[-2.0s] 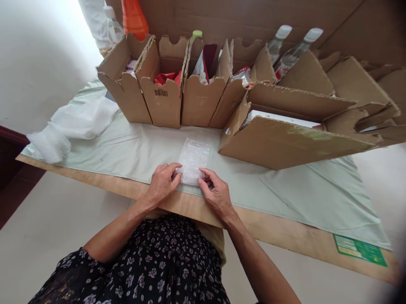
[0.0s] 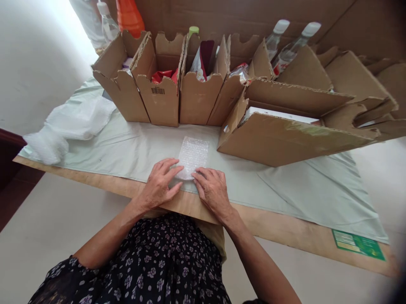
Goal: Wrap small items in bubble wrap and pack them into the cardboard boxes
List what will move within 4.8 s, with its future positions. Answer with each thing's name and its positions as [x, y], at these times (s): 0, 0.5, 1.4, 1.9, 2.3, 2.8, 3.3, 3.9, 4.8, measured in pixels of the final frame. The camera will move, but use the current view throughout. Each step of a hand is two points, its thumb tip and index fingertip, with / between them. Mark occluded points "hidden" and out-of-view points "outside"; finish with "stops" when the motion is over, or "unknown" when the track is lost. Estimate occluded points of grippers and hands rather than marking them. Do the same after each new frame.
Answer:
small bubble wrap piece: [193, 158] [193, 159] [193, 161] [195, 167] [195, 166] [195, 169] [195, 175] [204, 180] [240, 133]
left hand: [179, 179]/[184, 168] [180, 176]/[182, 176] [180, 169]/[182, 167] [182, 177]/[185, 177] [184, 175]/[188, 170] [185, 172]/[187, 168] [186, 174]/[188, 170] [202, 186]/[205, 187] [250, 131]/[263, 106]
right hand: [195, 179]/[190, 176] [198, 178]/[193, 175] [200, 179]/[198, 172] [204, 180]/[201, 179] [203, 180]/[198, 175] [202, 181]/[199, 172] [201, 182]/[198, 172] [208, 187]/[210, 169] unknown

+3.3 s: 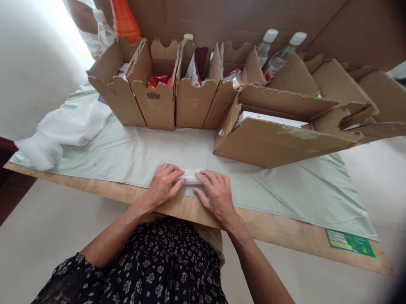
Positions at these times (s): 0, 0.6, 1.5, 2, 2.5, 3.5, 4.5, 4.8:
small bubble wrap piece: [191, 177] [200, 183] [234, 135] [258, 101] [241, 112] [245, 125] [210, 130] [183, 142]
cardboard box with white carton: [278, 132] [278, 132] [278, 132] [278, 132] [284, 132] [294, 135] [273, 137] [234, 147]
left hand: [182, 177]/[184, 173] [198, 189]/[201, 189] [242, 134]/[254, 110] [238, 128]/[242, 124] [237, 127]/[245, 123] [235, 148]/[239, 125] [205, 168]/[202, 139] [186, 174]/[183, 153]
right hand: [197, 184]/[194, 175] [203, 189]/[206, 171] unknown

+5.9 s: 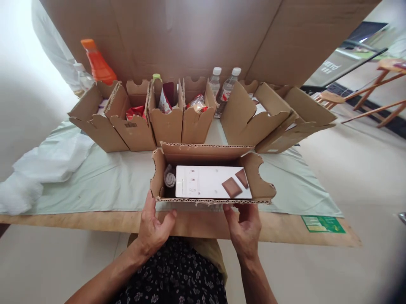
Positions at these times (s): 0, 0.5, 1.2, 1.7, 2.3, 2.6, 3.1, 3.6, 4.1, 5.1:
small bubble wrap piece: [169, 178] [209, 181] [218, 165] hidden hidden hidden hidden hidden hidden hidden
cardboard box with white carton: [211, 178] [228, 160] [227, 146] [243, 146] [230, 116] stops
left hand: [171, 206]/[162, 186] [205, 232]/[215, 201] [220, 218]/[232, 193] [242, 213]/[254, 191] [230, 185]/[235, 173] [217, 204]/[226, 194] [212, 200]/[222, 193] [212, 202]/[222, 194] stops
right hand: [226, 204]/[232, 199] [257, 153]/[255, 144] [249, 144]/[241, 135] [269, 145]/[249, 141] [266, 146]/[250, 146] [238, 151]/[233, 150] [232, 149]/[230, 141] [229, 144]/[226, 139] [226, 148]/[228, 138] [230, 148]/[233, 137]

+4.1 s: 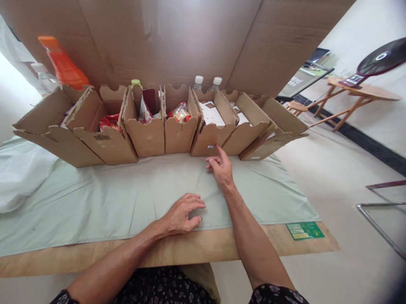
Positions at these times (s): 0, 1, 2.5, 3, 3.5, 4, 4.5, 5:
cardboard box with clear and red snack bag: [180, 121] [180, 121] [180, 121] [180, 121] [180, 117] [190, 162] [230, 190] [183, 175]
left hand: [199, 219]/[208, 210] [199, 220]/[208, 211] [200, 221]/[209, 211] [199, 221]/[208, 210] [187, 197]/[192, 188] [155, 171]/[155, 166] [180, 186]/[180, 174] [134, 179]/[144, 174]
right hand: [210, 158]/[212, 146] [214, 158]/[217, 146] [214, 148]/[218, 152] [213, 142]/[211, 140] [180, 128]/[180, 131] [204, 192]/[205, 200] [260, 233]/[286, 211] [217, 201]/[221, 191]

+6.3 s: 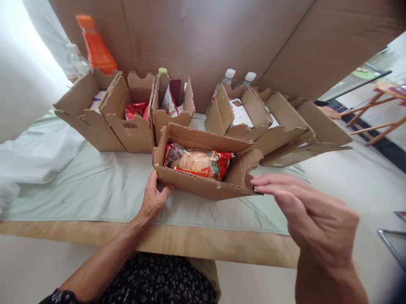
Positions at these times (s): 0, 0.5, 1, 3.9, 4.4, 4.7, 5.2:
cardboard box with clear and red snack bag: [202, 166] [203, 167] [203, 168] [256, 164] stops
square bubble wrap sheet: hidden hidden hidden [33, 148] [12, 125] [83, 163] [175, 214]
left hand: [171, 184]/[167, 172] [171, 184]/[167, 169] [171, 184]/[169, 170] [40, 162]/[46, 151] outside [56, 176]/[68, 171] [151, 220]/[155, 222]
right hand: [276, 189]/[257, 192] [200, 171]/[191, 169] [204, 164]/[198, 159] unknown

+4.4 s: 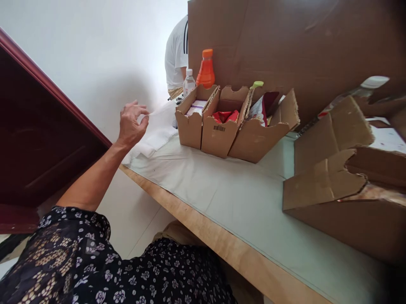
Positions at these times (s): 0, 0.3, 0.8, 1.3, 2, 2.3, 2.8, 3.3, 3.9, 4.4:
square bubble wrap sheet: [157, 119] [189, 149] [242, 226] [249, 221] [249, 223] [245, 220] [239, 218] [239, 218] [244, 222] [242, 215]
left hand: [148, 117]/[149, 116] [178, 152]/[182, 151] [221, 217]/[221, 221] [208, 218]/[215, 214] [226, 226]/[235, 217] [222, 227]/[233, 219] [213, 211]/[217, 200] [214, 207]/[216, 195] [210, 208]/[215, 209] [214, 200]/[212, 202]

